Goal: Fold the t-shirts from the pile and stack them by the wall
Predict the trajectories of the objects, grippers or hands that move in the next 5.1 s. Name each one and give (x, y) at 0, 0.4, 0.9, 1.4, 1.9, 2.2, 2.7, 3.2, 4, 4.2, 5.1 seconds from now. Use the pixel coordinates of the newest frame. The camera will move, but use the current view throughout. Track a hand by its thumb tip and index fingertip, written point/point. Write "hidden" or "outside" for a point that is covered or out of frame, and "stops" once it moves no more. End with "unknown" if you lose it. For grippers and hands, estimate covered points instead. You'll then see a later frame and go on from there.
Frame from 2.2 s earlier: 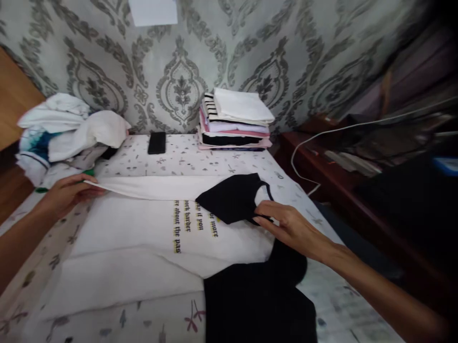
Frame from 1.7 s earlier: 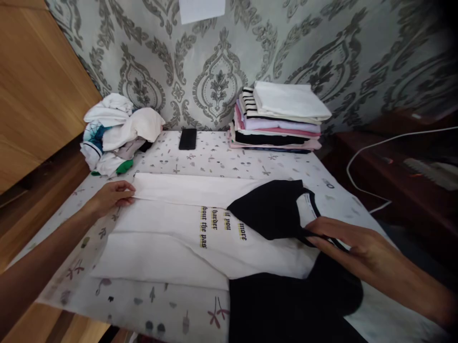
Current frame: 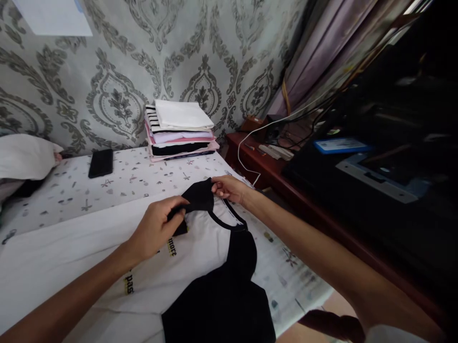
left hand: (184, 210)/(192, 210) (190, 242)/(202, 245) (190, 242)/(201, 241) (179, 230)/(172, 206) (161, 234)/(176, 215) (167, 266)/(171, 254) (129, 253)/(128, 223) (38, 271)/(49, 271) (55, 248)/(60, 223) (41, 255)/(45, 230) (224, 267)/(239, 258)
right hand: (211, 181)/(211, 182) (214, 178)/(214, 178) (206, 191)/(201, 189) (193, 208)/(191, 214) (198, 218)/(199, 223) (205, 260)/(200, 249) (155, 247)/(149, 220) (133, 238)/(136, 243) (106, 247)/(102, 225) (118, 242)/(114, 223) (257, 339)/outside

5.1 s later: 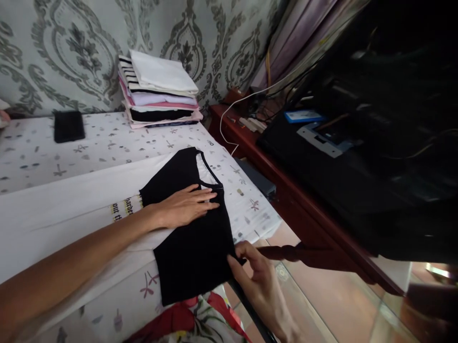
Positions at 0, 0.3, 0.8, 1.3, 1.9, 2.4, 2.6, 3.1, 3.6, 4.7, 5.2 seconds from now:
white t-shirt with black sleeves and printed text: (130, 224) (131, 224) (133, 221) (135, 223) (138, 221) (147, 214) (143, 215) (140, 218) (137, 216) stops
left hand: (206, 213)/(218, 207) (205, 212)/(219, 206) (218, 193)/(228, 206) (234, 187)/(234, 195) (221, 204)/(233, 202) (209, 226)/(209, 194) (197, 198)/(192, 190) (191, 182)/(181, 185) (185, 171)/(176, 171) (167, 180)/(161, 183) (172, 172)/(161, 178)
right hand: (228, 248)/(237, 261) (236, 231)/(241, 231) (233, 243)/(236, 236) (236, 253)/(235, 246) (243, 240)/(240, 237) (221, 199)/(209, 187) (231, 186)/(219, 176) (226, 198)/(218, 187) (229, 196)/(222, 188) stops

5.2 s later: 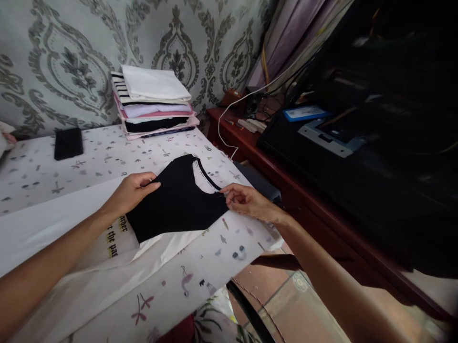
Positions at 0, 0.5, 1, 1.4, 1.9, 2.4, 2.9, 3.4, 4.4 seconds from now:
white t-shirt with black sleeves and printed text: (125, 234) (124, 233) (121, 233) (106, 237) (109, 230) (129, 226) (119, 228) (102, 233) (123, 229)
left hand: (163, 185)/(153, 191) (161, 184)/(161, 185) (14, 290)/(18, 287) outside outside unknown
right hand: (227, 208)/(221, 196) (215, 202)/(212, 197) (162, 191)/(155, 184) (160, 188)/(162, 186) (163, 179)/(165, 177) (154, 191)/(155, 189) (152, 182)/(156, 185) (152, 184)/(160, 173) (171, 173)/(167, 165)

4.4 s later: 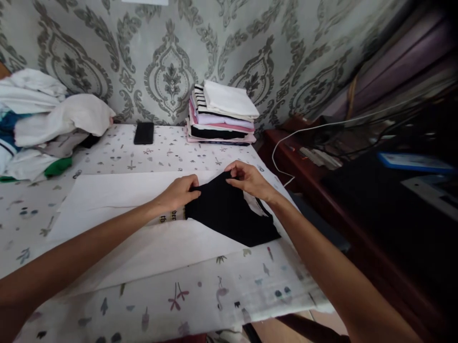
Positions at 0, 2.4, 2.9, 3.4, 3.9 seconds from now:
right hand: (226, 181)/(224, 173) (204, 193)/(205, 194) (203, 190)/(206, 188) (207, 189)/(209, 187) (204, 185)/(205, 179)

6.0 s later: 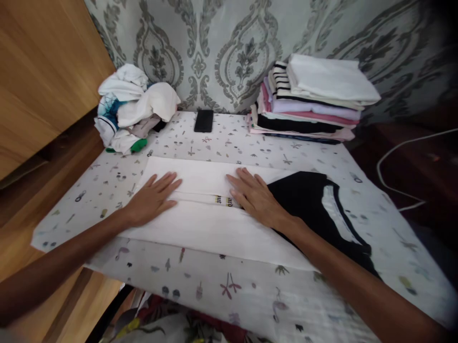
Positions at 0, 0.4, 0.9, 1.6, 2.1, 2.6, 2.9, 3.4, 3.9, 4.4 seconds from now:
white t-shirt with black sleeves and printed text: (228, 205) (231, 205) (231, 205) (239, 208) (240, 210) (241, 208) (242, 207) (246, 208) (244, 208) (240, 206)
left hand: (173, 194)/(178, 174) (162, 215)/(177, 196) (301, 189)/(298, 180) (322, 195)/(324, 177) (316, 198)/(320, 191) (347, 319)/(381, 301) (348, 200)/(351, 205) (365, 255)/(358, 254) (357, 233)/(354, 230) (308, 195)/(300, 191)
right hand: (232, 189)/(226, 176) (307, 184)/(294, 174) (334, 241)/(332, 223) (414, 306)/(395, 291) (405, 281)/(405, 299) (413, 276)/(395, 274) (390, 276)/(389, 269) (430, 301)/(397, 279) (403, 299)/(384, 279) (402, 294)/(384, 281)

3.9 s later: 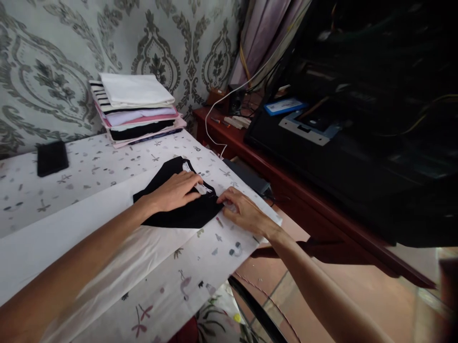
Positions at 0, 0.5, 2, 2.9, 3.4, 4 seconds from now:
white t-shirt with black sleeves and printed text: (120, 231) (118, 230) (119, 230) (118, 231) (114, 235) (107, 236)
left hand: (196, 190)/(197, 188) (169, 181)/(164, 181) (161, 172)/(160, 174) (110, 224)/(107, 228) (70, 265)/(68, 267) outside
right hand: (227, 209)/(218, 205) (226, 207)/(218, 206) (177, 189)/(166, 190) (159, 188)/(156, 179) (156, 190)/(154, 180) (145, 188)/(147, 188)

